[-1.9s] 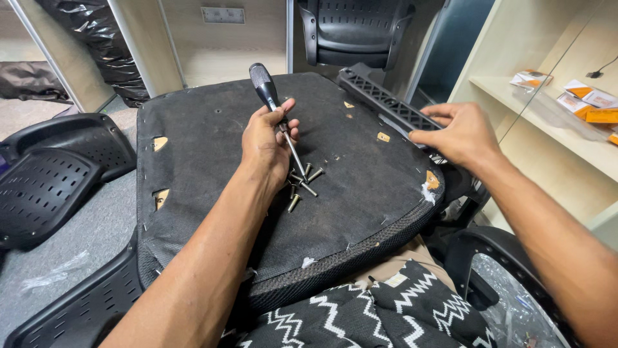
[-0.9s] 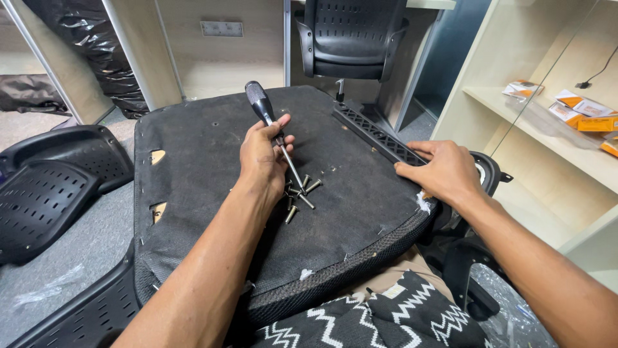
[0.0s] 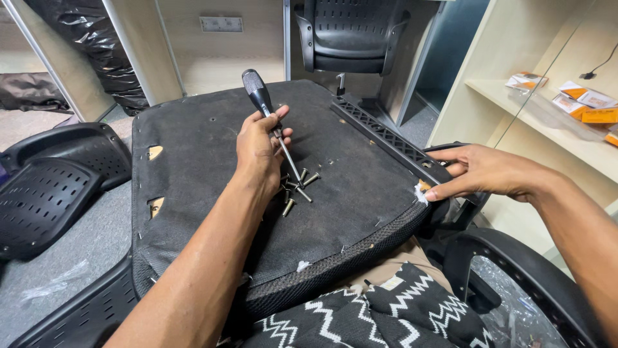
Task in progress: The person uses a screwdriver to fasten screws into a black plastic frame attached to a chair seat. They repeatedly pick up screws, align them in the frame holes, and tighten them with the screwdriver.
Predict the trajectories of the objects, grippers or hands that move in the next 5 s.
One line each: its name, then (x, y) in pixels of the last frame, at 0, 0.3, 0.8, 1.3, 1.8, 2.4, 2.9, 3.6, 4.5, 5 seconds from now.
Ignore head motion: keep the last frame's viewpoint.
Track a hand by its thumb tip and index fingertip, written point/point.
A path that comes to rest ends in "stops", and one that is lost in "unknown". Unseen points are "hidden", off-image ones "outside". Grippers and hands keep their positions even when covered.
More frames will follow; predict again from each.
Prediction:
black-handled screwdriver: (269, 118) (276, 118) (273, 105) (273, 106) (277, 112) (279, 117) (279, 119) stops
black plastic armrest frame: (398, 145) (396, 145) (399, 133) (402, 133) (399, 138) (395, 138) (392, 130) (397, 128) (396, 138) (394, 136)
left hand: (273, 118)/(272, 109) (280, 118)/(279, 109) (279, 104)/(269, 94) (277, 108)/(274, 100) (277, 111)/(277, 101) (281, 115)/(281, 107) (280, 116)/(280, 108) (282, 120)/(280, 113) stops
right hand: (426, 198)/(419, 167) (428, 199)/(423, 167) (430, 187)/(450, 157) (436, 197)/(447, 179) (431, 199)/(443, 181) (426, 198)/(446, 173) (415, 185)/(433, 162) (425, 167)/(428, 156) (424, 195)/(440, 168) (420, 192)/(433, 166)

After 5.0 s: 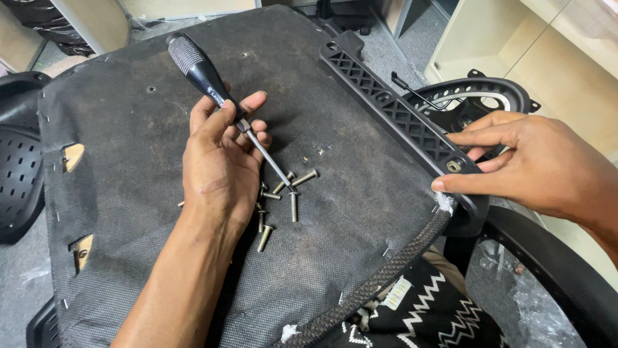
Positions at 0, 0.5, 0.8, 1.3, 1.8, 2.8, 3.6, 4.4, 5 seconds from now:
black-handled screwdriver: (228, 106) (227, 106) (228, 105) (228, 105) (224, 101) (188, 84) (185, 96) (246, 84) (242, 90)
silver screw: (294, 207) (294, 207) (294, 207) (294, 207) (294, 207) hidden (388, 138) (467, 151) (460, 156)
left hand: (225, 105)/(227, 88) (225, 104)/(226, 86) (226, 104)/(225, 86) (227, 103)/(226, 85) (227, 100)/(225, 84) (184, 78)/(177, 62) (177, 88)/(172, 73) (257, 89)/(239, 65) (252, 96)/(230, 68)
right hand: (438, 187)/(456, 140) (444, 192)/(463, 144) (441, 195)/(466, 147) (435, 192)/(458, 147) (439, 192)/(465, 141) (334, 152)/(318, 132) (404, 135)/(382, 118) (477, 157)/(464, 144) (466, 167)/(465, 151)

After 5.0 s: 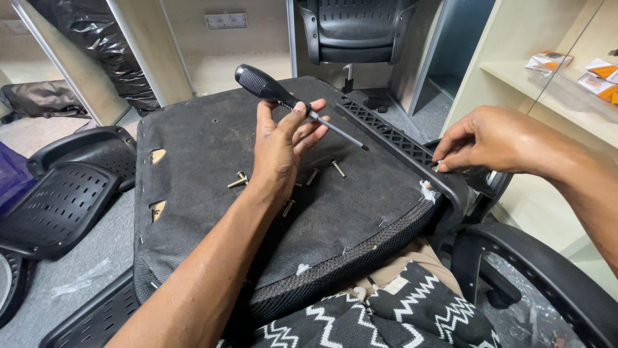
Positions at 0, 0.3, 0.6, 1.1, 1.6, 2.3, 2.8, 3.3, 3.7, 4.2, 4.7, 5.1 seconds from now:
black-handled screwdriver: (294, 104) (293, 105) (292, 106) (301, 104) (331, 82) (398, 120) stops
left hand: (300, 106)/(288, 94) (299, 107)/(287, 95) (299, 109)/(288, 97) (307, 105)/(294, 94) (340, 68)/(333, 60) (388, 127)/(399, 122) (383, 130)/(390, 129) stops
right hand: (440, 169)/(440, 160) (444, 168)/(439, 159) (442, 169)/(437, 159) (445, 169)/(440, 161) (441, 167)/(439, 160) (448, 164)/(444, 159) (464, 167)/(455, 162) (453, 174)/(448, 170) (441, 176)/(438, 172) (440, 177)/(442, 175) (440, 177)/(443, 176) (437, 182)/(438, 172)

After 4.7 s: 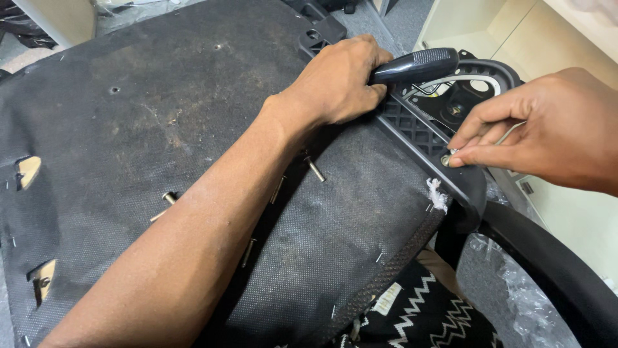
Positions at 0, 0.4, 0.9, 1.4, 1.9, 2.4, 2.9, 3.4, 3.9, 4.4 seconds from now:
black-handled screwdriver: (392, 72) (392, 70) (391, 71) (390, 71) (392, 70) (393, 68) (395, 66) (395, 63) (399, 56) outside
black plastic armrest frame: (409, 124) (408, 124) (408, 125) (406, 124) (408, 123) (410, 123) (415, 124) (425, 131) (442, 140) (461, 161)
silver screw: (452, 155) (454, 155) (449, 155) (448, 155) (449, 154) (448, 154) (456, 155) (465, 156) (476, 158) (476, 158)
left hand: (376, 89)/(382, 80) (373, 85)/(382, 79) (375, 87)/(385, 75) (374, 87)/(380, 77) (373, 84)/(385, 69) (376, 84)/(386, 71) (379, 83)/(391, 66) (382, 84)/(394, 63) (386, 77)/(392, 46) outside
right hand: (459, 161)/(462, 155) (455, 169)/(456, 150) (465, 163)/(466, 153) (458, 160)/(457, 147) (457, 161)/(449, 148) (459, 154)/(458, 146) (452, 160)/(459, 150) (457, 161)/(486, 153) (513, 78)/(496, 82) (474, 63)/(449, 58)

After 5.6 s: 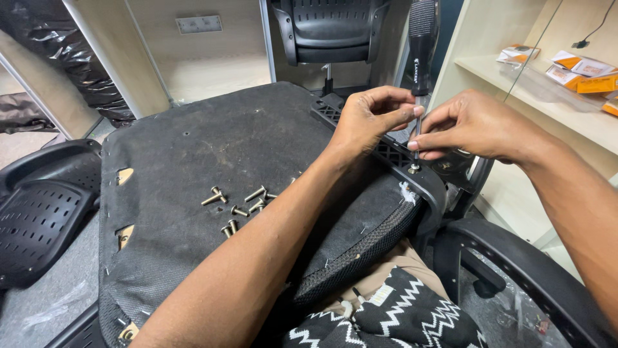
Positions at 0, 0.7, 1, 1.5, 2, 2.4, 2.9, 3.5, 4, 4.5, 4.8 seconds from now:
black-handled screwdriver: (420, 75) (432, 79) (437, 81) (436, 81) (435, 83) (432, 83) (427, 82) (431, 85) (424, 85) (437, 86) (423, 84)
left hand: (414, 111)/(415, 99) (422, 119)/(421, 107) (426, 122)/(427, 109) (425, 124)/(424, 104) (426, 124)/(427, 113) (424, 127)/(430, 115) (420, 124)/(422, 116) (421, 127)/(427, 119) (423, 123)/(430, 112) (432, 131)/(435, 123) (427, 121)/(428, 119)
right hand: (417, 144)/(413, 146) (414, 155)/(415, 149) (421, 156)/(427, 154) (419, 159)/(418, 153) (420, 158)/(416, 155) (422, 159)/(416, 159) (413, 162)/(418, 160) (422, 155)/(419, 156) (416, 158)/(420, 158) (427, 157)/(417, 149) (418, 160)/(417, 155)

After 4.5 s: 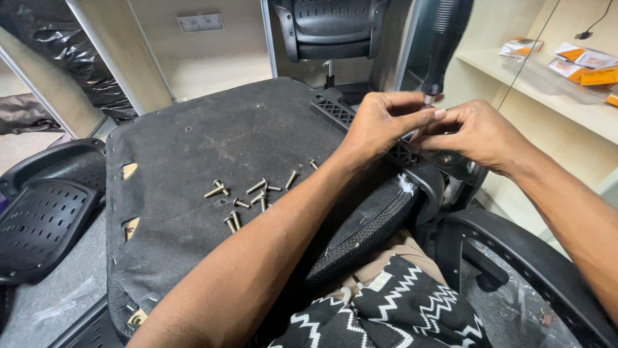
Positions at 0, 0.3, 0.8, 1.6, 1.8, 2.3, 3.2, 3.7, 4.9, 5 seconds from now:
black-handled screwdriver: (436, 73) (421, 72) (431, 70) (431, 71) (427, 71) (425, 73) (430, 71) (435, 69) (418, 74) (421, 75)
left hand: (430, 118)/(434, 110) (425, 108)/(427, 107) (429, 108)/(439, 104) (427, 110)/(438, 103) (425, 108)/(442, 101) (426, 103)/(419, 81) (431, 109)/(425, 78) (426, 109)/(439, 84) (420, 110)/(432, 92) (419, 115)/(434, 96)
right hand: (426, 145)/(417, 137) (417, 148)/(416, 143) (422, 148)/(413, 144) (414, 148)/(411, 142) (425, 140)/(411, 129) (418, 149)/(415, 143) (421, 147)/(413, 140) (426, 140)/(411, 125) (418, 146)/(405, 140) (418, 148)/(409, 139)

